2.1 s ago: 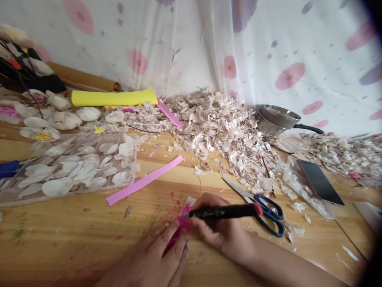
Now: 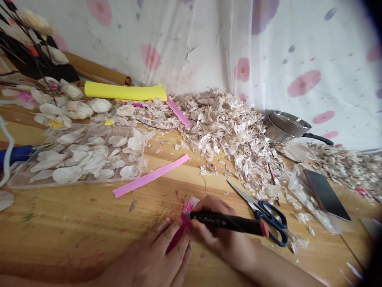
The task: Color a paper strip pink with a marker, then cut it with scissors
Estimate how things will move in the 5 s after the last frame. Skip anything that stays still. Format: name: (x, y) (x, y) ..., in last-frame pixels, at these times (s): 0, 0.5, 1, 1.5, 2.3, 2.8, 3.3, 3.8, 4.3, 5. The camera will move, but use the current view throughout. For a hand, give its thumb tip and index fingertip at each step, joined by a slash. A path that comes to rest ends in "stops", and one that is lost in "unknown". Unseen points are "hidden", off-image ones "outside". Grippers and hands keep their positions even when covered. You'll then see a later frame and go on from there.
black marker with pink end: (227, 222) (226, 225) (237, 220) (232, 211) (232, 209) (239, 204) (236, 191) (230, 212) (237, 205) (240, 209)
right hand: (194, 212)/(195, 211) (195, 212)/(195, 211) (199, 207)/(198, 207) (201, 203)/(200, 204) (199, 208)/(199, 209) (207, 203)/(210, 205) (209, 200)/(213, 203) (197, 209)/(206, 213) (202, 203)/(210, 212) (205, 203)/(209, 208)

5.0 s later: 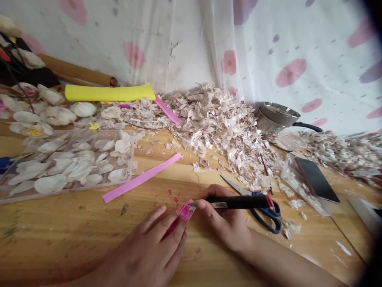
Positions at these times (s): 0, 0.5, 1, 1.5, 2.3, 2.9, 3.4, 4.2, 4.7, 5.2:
black marker with pink end: (232, 203) (224, 196) (226, 196) (228, 195) (232, 197) (228, 215) (229, 226) (223, 248) (226, 253) (225, 239)
short paper strip colored magenta: (180, 219) (179, 219) (180, 218) (180, 216) (181, 216) (176, 228) (176, 228) (175, 228) hidden hidden
left hand: (181, 252)/(187, 232) (180, 251)/(186, 229) (181, 247)/(187, 227) (180, 252)/(186, 228) (180, 249)/(185, 227) (173, 254)/(185, 234) unknown
right hand: (197, 200)/(201, 205) (190, 205)/(197, 205) (192, 203)/(196, 205) (193, 201)/(198, 202) (196, 200)/(200, 202) (197, 216)/(195, 218) (189, 220)/(194, 225) (185, 224)/(190, 231) (184, 228)/(186, 232) (183, 227)/(186, 230)

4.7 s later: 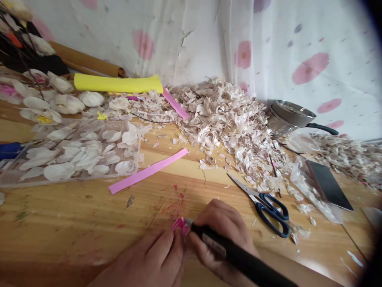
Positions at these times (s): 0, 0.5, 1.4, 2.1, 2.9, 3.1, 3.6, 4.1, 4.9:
black marker with pink end: (235, 255) (234, 240) (240, 224) (235, 240) (238, 239) (233, 235) (233, 237) (233, 238) (228, 251)
short paper strip colored magenta: hidden hidden (181, 221) (181, 221) (181, 220) (181, 219) (181, 219) (181, 220) (175, 229)
right hand: (191, 225)/(193, 229) (189, 224)/(192, 227) (199, 218)/(203, 227) (196, 221)/(199, 228) (195, 220)/(198, 225) (195, 219)/(197, 225) (191, 222)/(192, 226) (189, 223)/(192, 224) (186, 229)/(188, 230)

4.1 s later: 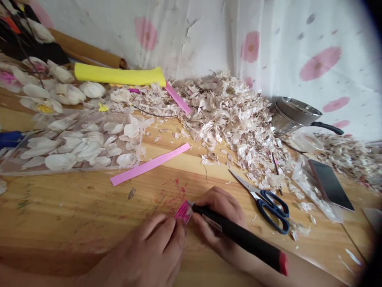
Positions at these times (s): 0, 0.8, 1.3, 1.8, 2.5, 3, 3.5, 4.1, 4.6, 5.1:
black marker with pink end: (235, 233) (230, 245) (239, 243) (235, 240) (233, 238) (232, 246) (232, 241) (243, 218) (236, 208) (230, 232)
short paper strip colored magenta: (182, 214) (177, 223) (176, 224) (176, 225) (176, 224) (176, 224) (176, 225) (174, 219) stops
left hand: (183, 253)/(183, 235) (174, 266)/(182, 238) unknown
right hand: (191, 217)/(194, 218) (187, 223)/(190, 224) (191, 223)/(193, 223) (190, 223)/(191, 225) (191, 222)/(191, 224) (189, 221)/(191, 224) (187, 224)/(188, 223) (203, 213)/(203, 213) (194, 213)/(200, 216) (188, 214)/(198, 222)

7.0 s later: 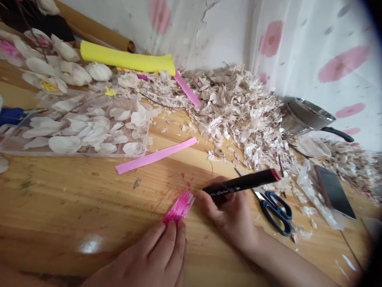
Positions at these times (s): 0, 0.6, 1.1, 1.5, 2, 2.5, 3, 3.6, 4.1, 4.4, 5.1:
black marker with pink end: (239, 184) (249, 200) (246, 202) (241, 217) (243, 222) (242, 220) (257, 191) (245, 206) (241, 194) (238, 205) (244, 192)
short paper strip colored magenta: (178, 210) (178, 211) (178, 210) (179, 209) (179, 210) (179, 210) (183, 211) (190, 189) stops
left hand: (180, 266)/(186, 239) (183, 262)/(186, 237) (182, 267)/(185, 242) (181, 268)/(185, 241) (182, 267)/(185, 240) (181, 263)/(187, 238) (180, 254)/(186, 236) (166, 221)/(188, 206) (178, 222)/(191, 205) (163, 221)/(190, 205) (165, 220)/(191, 204)
right hand: (197, 196)/(202, 200) (196, 200)/(202, 205) (197, 199)/(202, 205) (195, 204)/(202, 213) (195, 203)/(202, 211) (199, 201)/(203, 207) (220, 187)/(220, 185) (214, 205)/(210, 203) (211, 190)/(211, 192) (205, 203)/(205, 203) (216, 182)/(217, 184)

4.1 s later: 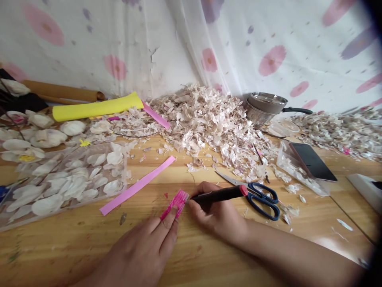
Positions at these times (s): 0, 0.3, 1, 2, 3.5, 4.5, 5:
black marker with pink end: (217, 195) (214, 207) (219, 193) (215, 204) (223, 206) (218, 209) (218, 212)
short paper strip colored magenta: (175, 206) (175, 206) (175, 205) (175, 207) (176, 218) stops
left hand: (167, 242)/(179, 221) (155, 247)/(178, 221) (156, 245)/(179, 220) (159, 247)/(178, 222) (178, 247)/(183, 226) (163, 245)/(184, 226) (166, 247)/(183, 227)
right hand: (190, 201)/(191, 203) (185, 215)/(185, 215) (193, 192)/(194, 194) (188, 198)/(189, 199) (190, 218)/(193, 220) (188, 221)/(194, 224) (188, 221)/(195, 227)

